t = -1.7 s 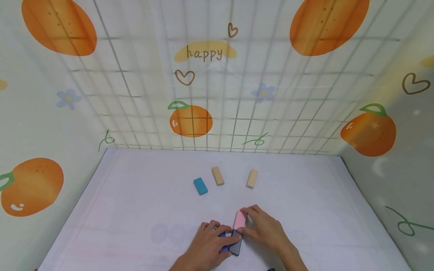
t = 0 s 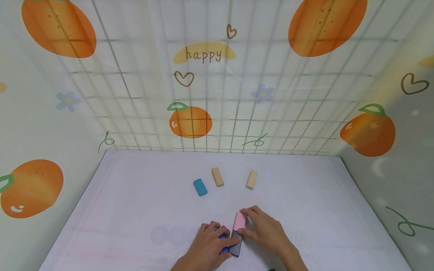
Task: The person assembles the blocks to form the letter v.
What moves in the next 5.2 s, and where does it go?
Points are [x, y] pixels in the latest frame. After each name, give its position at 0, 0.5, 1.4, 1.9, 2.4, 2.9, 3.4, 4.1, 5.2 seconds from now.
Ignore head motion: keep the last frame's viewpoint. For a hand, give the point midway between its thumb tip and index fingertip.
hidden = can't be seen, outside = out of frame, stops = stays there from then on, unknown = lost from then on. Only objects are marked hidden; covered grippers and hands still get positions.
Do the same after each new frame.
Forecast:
right hand: [252, 218] [255, 211] [260, 198] [262, 194] [263, 190] [264, 188] unknown

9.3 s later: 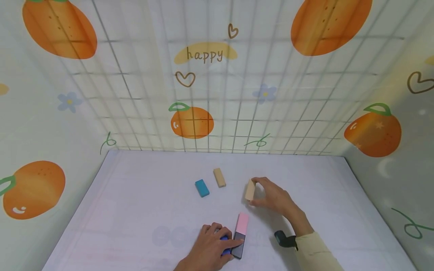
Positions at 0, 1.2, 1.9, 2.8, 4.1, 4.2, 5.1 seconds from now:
plain wooden block: [250, 190] [248, 199] stops
left hand: [251, 244] [251, 244] [252, 244] [251, 244] [251, 244] [251, 244] [245, 235]
right hand: [263, 189] [261, 197] [260, 200] [258, 198] [259, 198] [259, 198] [252, 212]

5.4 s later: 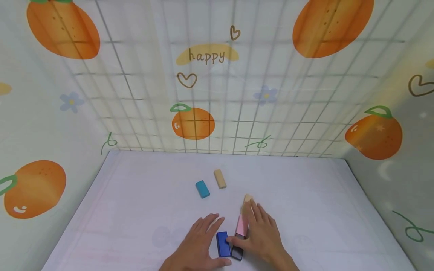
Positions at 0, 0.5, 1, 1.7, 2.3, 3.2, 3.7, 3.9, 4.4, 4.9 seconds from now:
left hand: [241, 233] [237, 228] [233, 226] [225, 217] [219, 209] [218, 201] [217, 196] [217, 195] [216, 193] [217, 190]

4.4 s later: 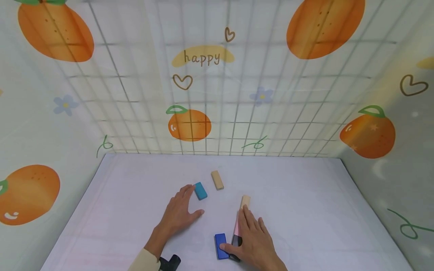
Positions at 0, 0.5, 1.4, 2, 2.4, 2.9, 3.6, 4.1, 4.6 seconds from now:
teal block: [200, 191] [200, 191] [200, 191] [200, 191] [201, 190] [200, 190] [200, 192] [203, 195] [206, 201]

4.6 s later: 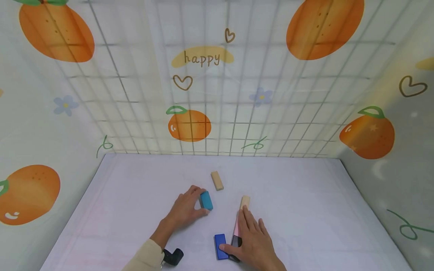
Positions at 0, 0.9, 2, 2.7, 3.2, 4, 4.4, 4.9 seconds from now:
teal block: [206, 201] [211, 212] [214, 219] [215, 221] [216, 224] stops
left hand: [222, 197] [227, 209] [230, 215] [231, 218] stops

